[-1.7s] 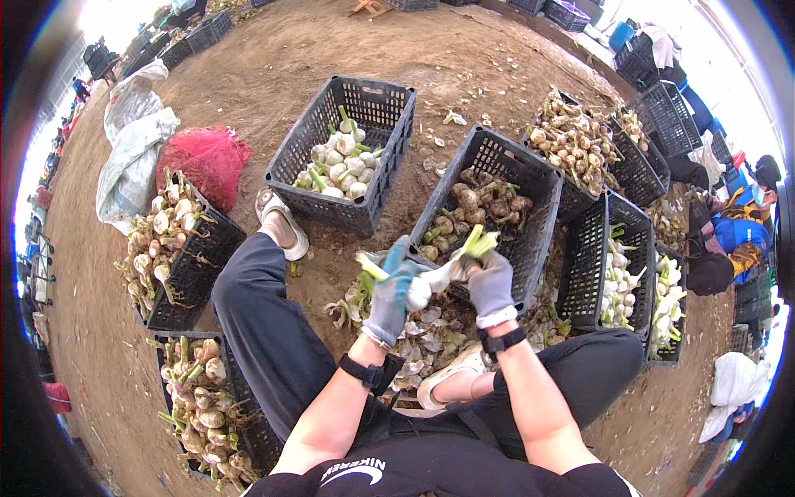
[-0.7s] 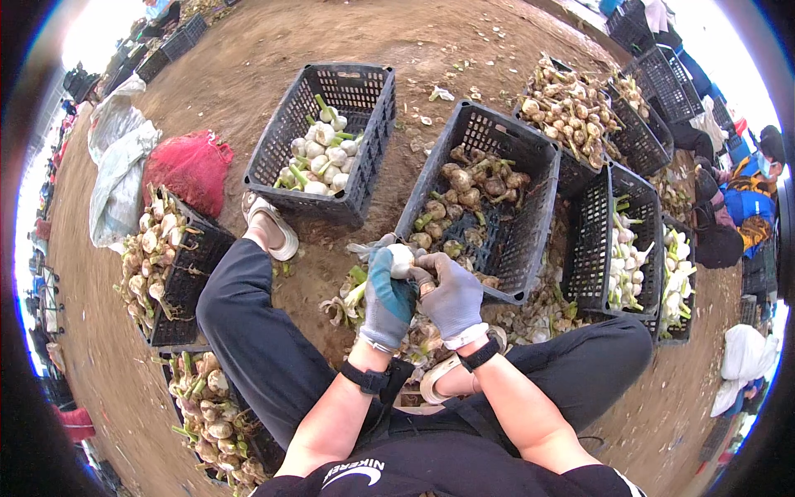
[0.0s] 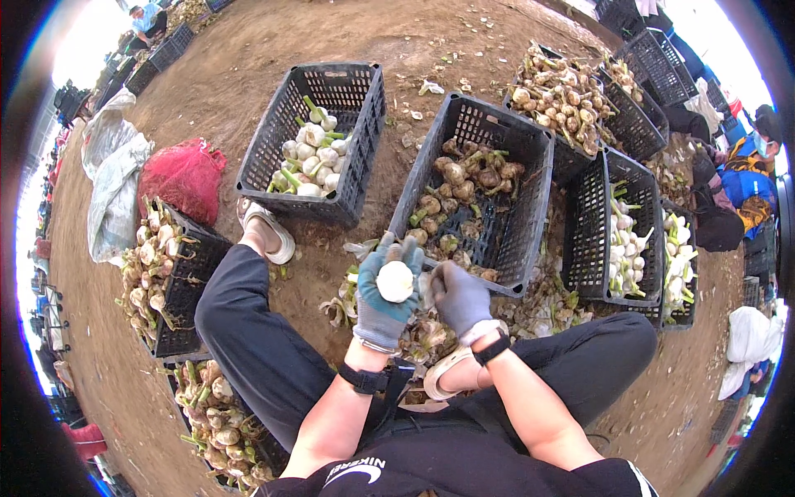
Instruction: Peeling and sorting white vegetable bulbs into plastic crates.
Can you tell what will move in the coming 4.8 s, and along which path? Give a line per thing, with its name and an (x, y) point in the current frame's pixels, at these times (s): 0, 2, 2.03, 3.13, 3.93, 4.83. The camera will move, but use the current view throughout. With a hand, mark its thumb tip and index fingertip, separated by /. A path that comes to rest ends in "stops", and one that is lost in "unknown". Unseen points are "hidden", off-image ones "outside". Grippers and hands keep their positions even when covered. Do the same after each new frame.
white garlic bulb with green stem: (395, 282) (412, 260) (412, 259) (413, 264) (427, 260) (316, 157)
left hand: (377, 253)/(390, 236) (379, 243)/(414, 234) (381, 242)/(417, 233) (416, 275)/(412, 254) (410, 255)/(422, 237) (365, 248)/(375, 239)
right hand: (437, 279)/(442, 271) (431, 270)/(419, 252) (433, 269)/(420, 251) (436, 270)/(436, 264) (427, 266)/(420, 247) (422, 235)/(424, 235)

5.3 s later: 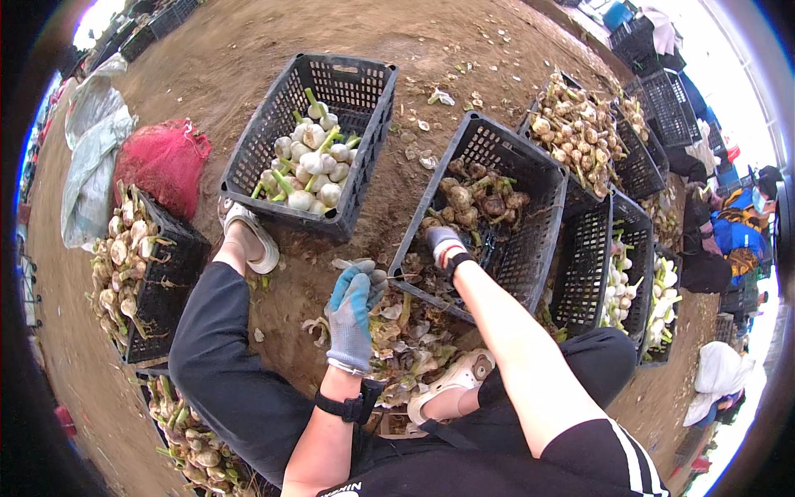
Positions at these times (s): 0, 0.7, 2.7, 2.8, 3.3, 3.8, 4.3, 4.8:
white garlic bulb with green stem: hidden (436, 293) (418, 336) (419, 336) (419, 316) (398, 304) (303, 186) hidden
left hand: (359, 277)/(369, 265) (447, 321)/(423, 272) (426, 352)/(419, 311) (425, 352)/(420, 311) (410, 305)/(415, 284) (367, 289)/(396, 275) (284, 225)/(305, 206) (373, 256)/(378, 244)
right hand: (428, 245)/(428, 243) (469, 299)/(471, 276) (454, 338)/(441, 321) (453, 338)/(440, 324) (422, 344)/(425, 337) (419, 336)/(426, 312) (468, 236)/(462, 233) (445, 251)/(447, 244)

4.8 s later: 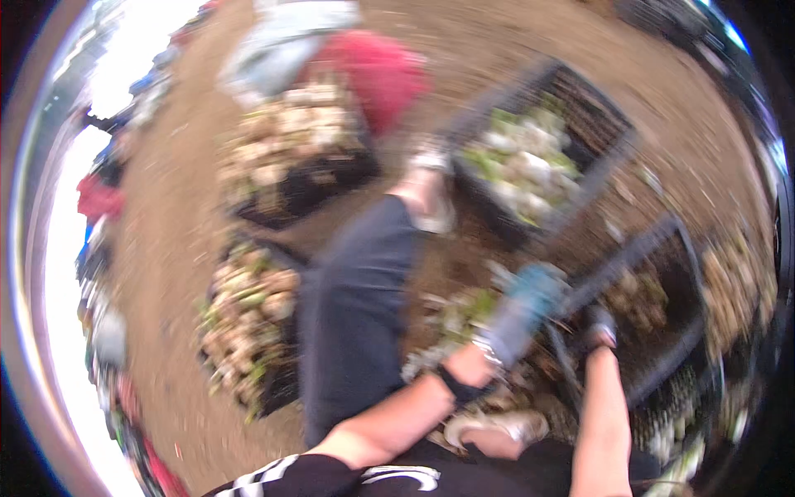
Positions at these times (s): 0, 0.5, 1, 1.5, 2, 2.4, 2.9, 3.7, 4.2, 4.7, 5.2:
white garlic bulb with green stem: hidden (620, 299) hidden hidden hidden (540, 341) (522, 381) (522, 401) (540, 374) (514, 378) (510, 395)
left hand: (547, 289)/(557, 281) (585, 332)/(586, 292) (544, 319)/(541, 296) (543, 333)/(540, 307) (548, 325)/(542, 300) (516, 345)/(525, 329) (528, 401)/(534, 358) (517, 431)/(537, 399) (522, 403)/(537, 365) (509, 350)/(532, 365) (513, 380)/(517, 406)
right hand: (576, 312)/(580, 307) (642, 293)/(646, 273) (519, 366)/(517, 340) (526, 372)/(518, 347) (532, 380)/(531, 360) (554, 376)/(558, 355) (537, 404)/(540, 391) (553, 381)/(549, 376) (586, 387)/(578, 378) (563, 390)/(548, 384) (562, 366)/(552, 359)

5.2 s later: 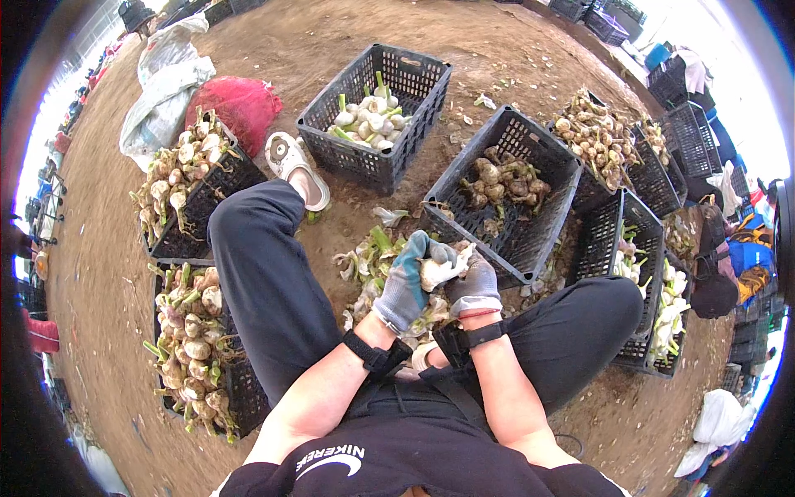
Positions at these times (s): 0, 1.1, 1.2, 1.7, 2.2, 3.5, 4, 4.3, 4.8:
white garlic bulb with green stem: (434, 272) (421, 241) (418, 243) (416, 249) (419, 230) hidden hidden hidden hidden
white garlic bulb with green stem: hidden hidden hidden hidden hidden hidden (462, 205) (459, 160) (485, 175)
left hand: (415, 234)/(434, 257) (413, 233)/(419, 219) (404, 228)/(417, 219) (403, 226)/(425, 226) (403, 208)/(422, 209) (423, 167)/(432, 164) (445, 158)/(449, 156) (469, 162)/(458, 149) (490, 192)/(488, 153)
right hand: (469, 242)/(456, 239) (437, 250)/(440, 247) (434, 251)/(435, 248) (421, 261)/(426, 258) (464, 245)/(467, 236) (444, 214)/(441, 212) (457, 204)/(470, 201) (478, 179)/(486, 162) (498, 164)/(487, 168)

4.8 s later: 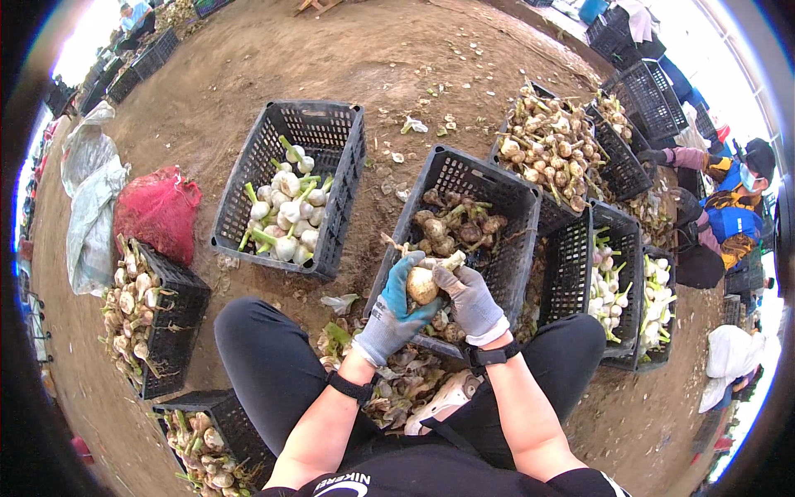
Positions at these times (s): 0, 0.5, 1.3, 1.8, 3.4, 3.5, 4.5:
white garlic bulb with green stem: (422, 283) (410, 301) (410, 348) (407, 365) (396, 350) (397, 350) (380, 369)
left hand: (432, 302)/(420, 256) (395, 288)/(415, 276) (424, 387)/(406, 335) (411, 380)/(398, 337) (400, 356)/(395, 342) (399, 356)/(396, 342) (345, 345)/(370, 342)
right hand: (434, 268)/(424, 265) (429, 303)/(426, 286) (445, 322)/(441, 309) (437, 361)/(430, 352) (418, 365)/(421, 357) (420, 363)/(424, 356) (419, 361)/(425, 331)

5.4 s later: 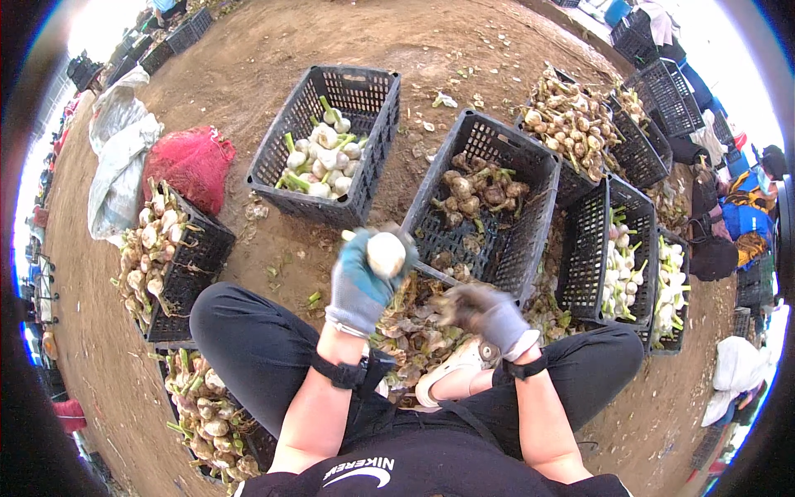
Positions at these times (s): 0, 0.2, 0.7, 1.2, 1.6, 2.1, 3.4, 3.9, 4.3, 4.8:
white garlic bulb with green stem: (385, 253) (329, 161) hidden hidden hidden hidden hidden hidden hidden hidden
white garlic bulb with long green stem: hidden hidden hidden hidden (435, 241) (433, 243) (422, 269) (423, 251) (409, 253) (412, 255)
left hand: (356, 225)/(380, 224) (317, 203)/(350, 197) (371, 218)/(385, 210) (404, 221)/(413, 215) (445, 255)/(428, 222) (431, 253)/(423, 219) (425, 281)/(415, 249) (412, 242)/(426, 237) (382, 228)/(406, 225) (380, 233)/(402, 236)
right hand: (459, 316)/(450, 299) (458, 303)/(455, 294) (471, 282)/(476, 280) (470, 276)/(478, 272) (444, 236)/(440, 228) (444, 246)/(440, 234) (450, 281)/(440, 257) (441, 264)/(446, 264) (416, 300)/(422, 280) (421, 305)/(424, 288)

